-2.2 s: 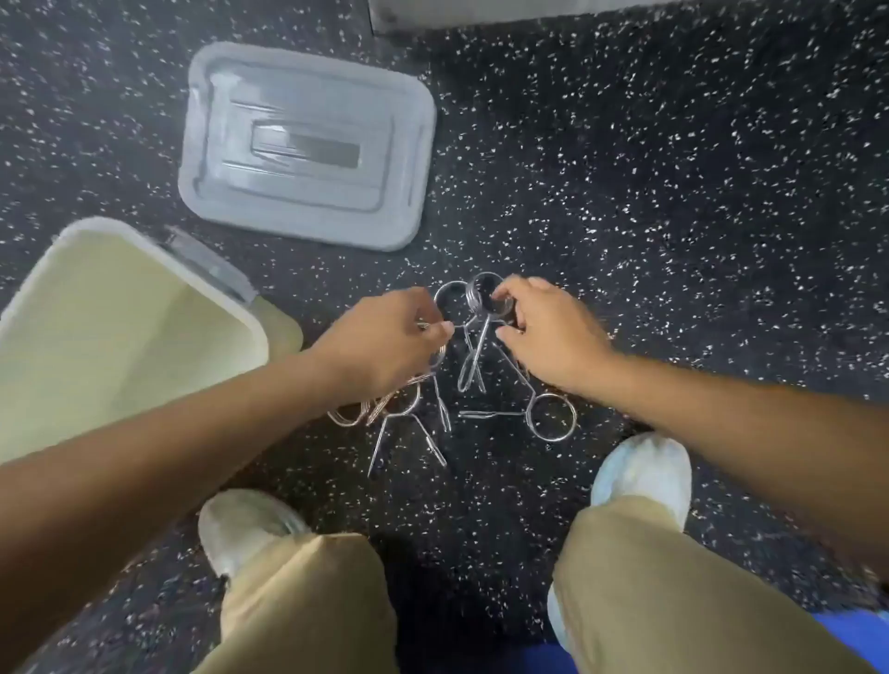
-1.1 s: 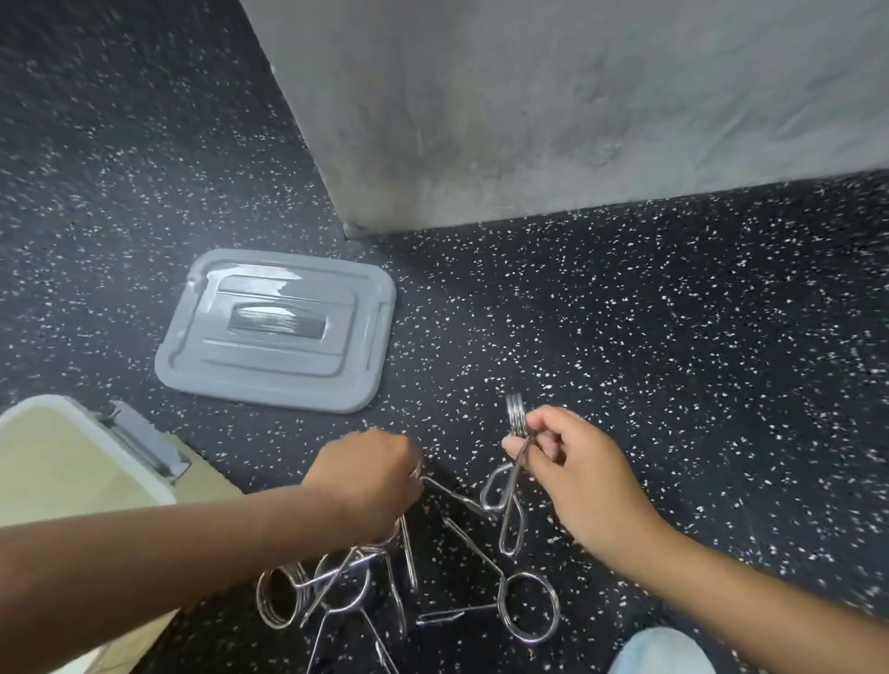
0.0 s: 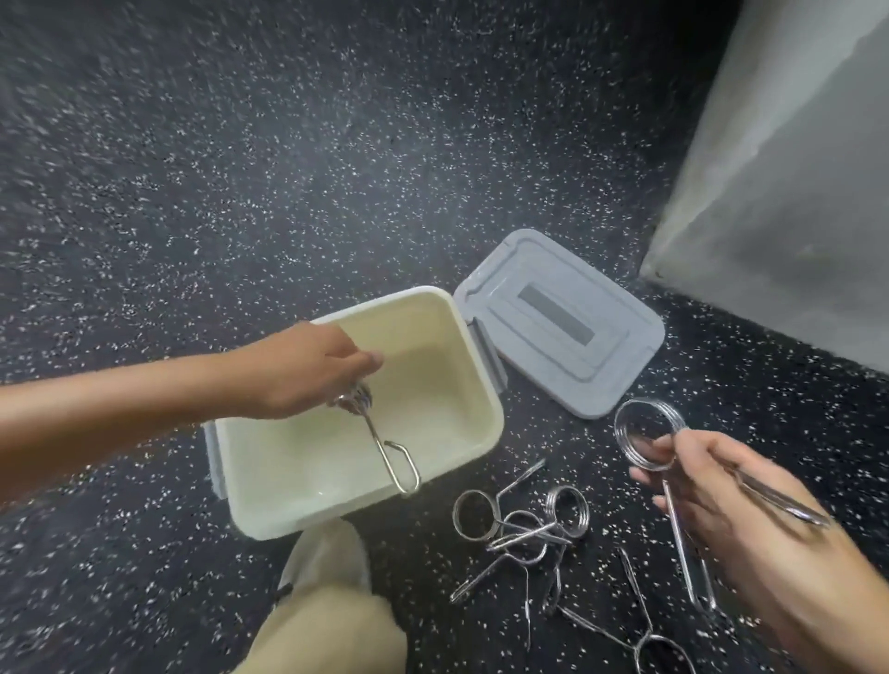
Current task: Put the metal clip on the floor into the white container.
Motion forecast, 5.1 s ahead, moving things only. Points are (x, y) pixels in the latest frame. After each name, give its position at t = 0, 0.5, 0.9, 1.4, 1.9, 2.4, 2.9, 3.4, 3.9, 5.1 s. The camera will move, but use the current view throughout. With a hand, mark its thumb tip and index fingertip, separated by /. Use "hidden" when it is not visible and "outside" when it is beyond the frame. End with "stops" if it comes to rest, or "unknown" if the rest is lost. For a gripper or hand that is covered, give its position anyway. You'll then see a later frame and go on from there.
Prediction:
metal spring clip: (364, 414) (347, 421) (345, 429) (341, 439) stops
metal spring clip: (671, 472) (487, 373) (420, 378) (420, 391) (412, 391) stops
metal spring clip: (495, 516) (495, 516) (495, 516) (495, 516) (495, 516) (495, 516) (495, 512) (495, 508) (492, 510) (432, 397)
metal spring clip: (561, 527) (561, 527) (561, 527) (561, 527) (561, 527) (561, 527) (561, 527) (557, 525) (585, 531) (617, 479)
left hand: (387, 351)/(340, 400) (331, 385)/(325, 396) unknown
right hand: (677, 438)/(643, 448) (457, 374)/(465, 365) (401, 367)/(408, 367) (397, 394)/(408, 393) (392, 379)/(404, 390) (458, 393)/(449, 406) (625, 489)/(609, 500) (567, 529)/(563, 535) (584, 530)/(589, 539) (597, 465)/(586, 459)

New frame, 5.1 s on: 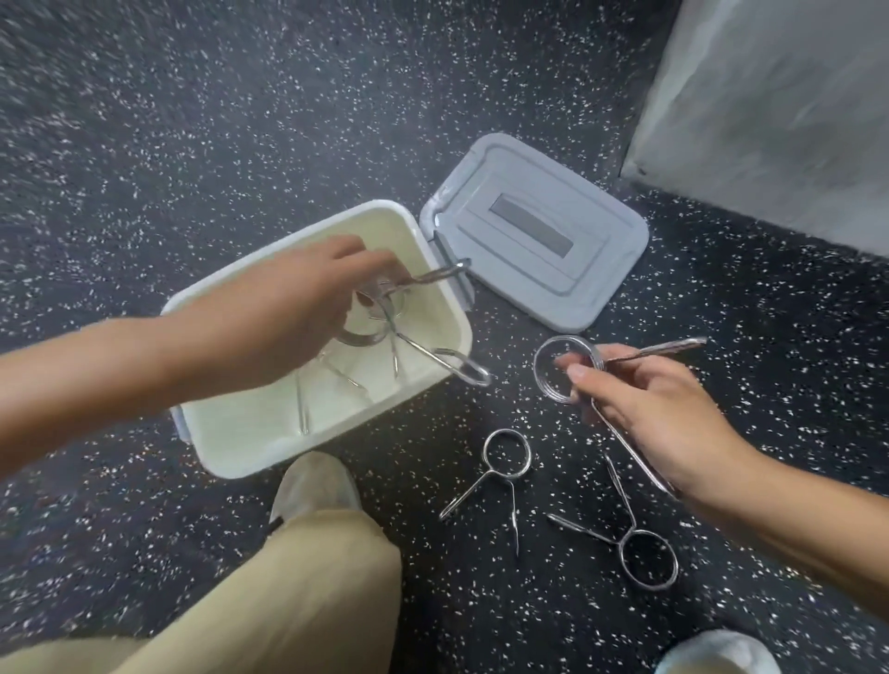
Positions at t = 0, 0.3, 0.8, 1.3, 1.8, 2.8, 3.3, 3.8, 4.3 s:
metal spring clip: (388, 315) (307, 348) (310, 361) (308, 371) (321, 365) stops
metal spring clip: (592, 382) (547, 369) (507, 379) (418, 300) (363, 298) (373, 330) (379, 336) stops
left hand: (337, 295)/(406, 277) (272, 313)/(322, 331) (294, 339)/(303, 352) (287, 348)/(312, 349) (324, 366)/(356, 351) (331, 382)/(358, 374) (398, 339)/(377, 355) (538, 443)/(523, 440) (497, 468)/(505, 460)
right hand: (569, 369)/(557, 365) (525, 367)/(511, 347) (491, 390)/(479, 374) (394, 312)/(405, 304) (347, 303)/(360, 311) (367, 327)/(370, 324) (455, 301)/(443, 310) (609, 447)/(601, 459) (619, 538)/(614, 519)

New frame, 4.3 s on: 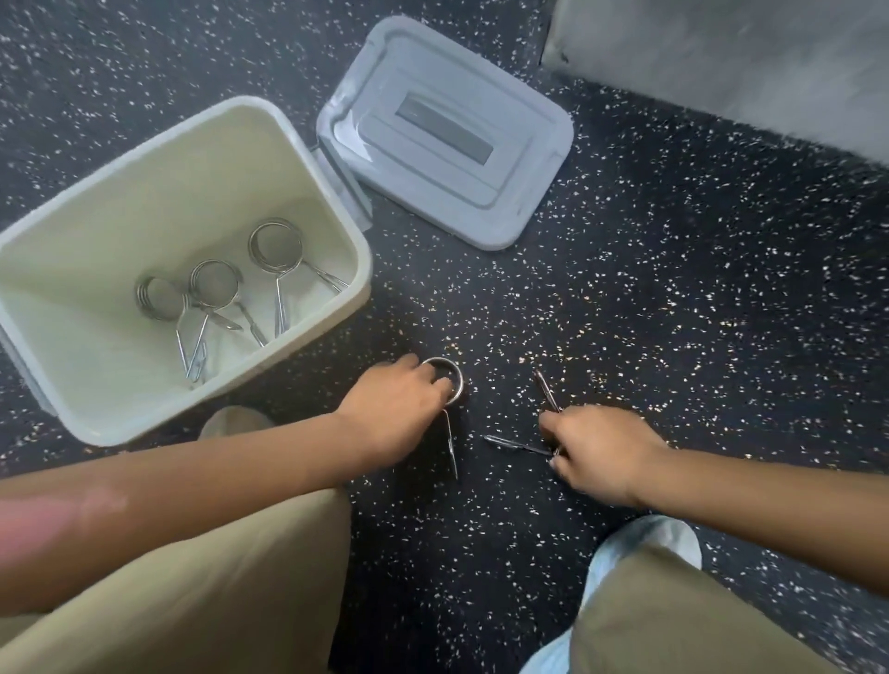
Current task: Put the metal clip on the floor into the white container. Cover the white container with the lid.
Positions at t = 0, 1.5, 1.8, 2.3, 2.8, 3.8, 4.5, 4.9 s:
metal spring clip: (439, 400) (147, 225) (167, 290) (187, 319) (186, 306) (173, 300) stops
metal spring clip: (560, 445) (539, 399) (491, 353) (351, 247) (168, 211) (242, 240) (245, 230) (245, 230)
left hand: (426, 398)/(436, 389) (197, 209)/(181, 138) (199, 266)/(173, 231) (217, 286)/(175, 282) (198, 270)/(185, 280) (169, 233)/(179, 250) (178, 230)/(186, 248) (173, 241)/(176, 258)
right hand: (550, 448)/(547, 431) (540, 385)/(550, 399) (478, 329)/(484, 342) (341, 219)/(327, 217) (185, 202)/(154, 247) (261, 261)/(225, 271) (441, 130)/(463, 118) (447, 126)/(476, 108)

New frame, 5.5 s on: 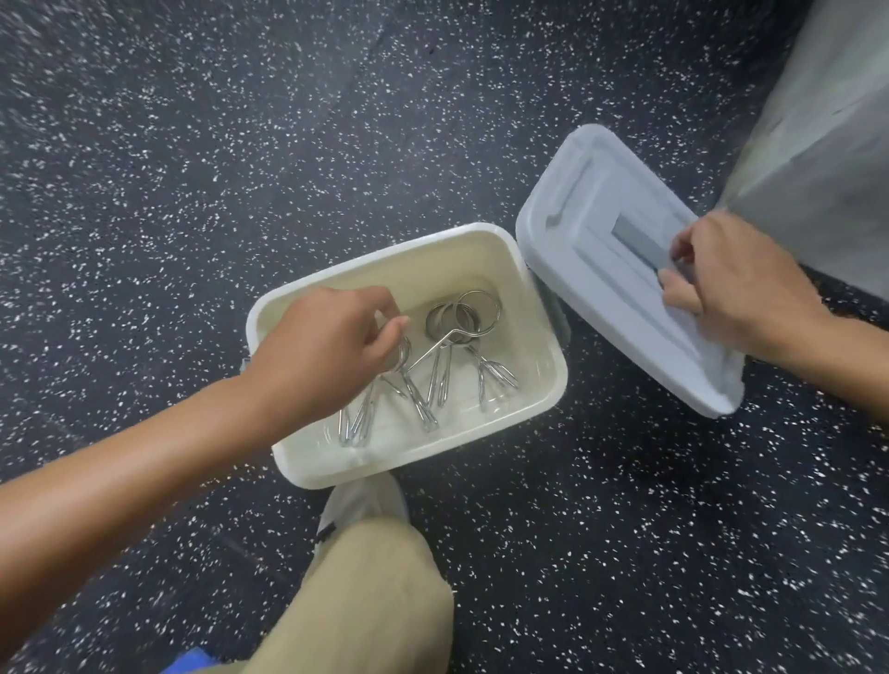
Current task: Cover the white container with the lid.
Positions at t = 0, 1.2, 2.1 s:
gray plastic lid: (636, 267) (403, 345) (410, 351)
left hand: (407, 312)/(400, 326) (296, 330)/(231, 315) (358, 349)/(267, 317)
right hand: (661, 274)/(685, 278) (460, 305)/(480, 264) (520, 301)/(548, 317)

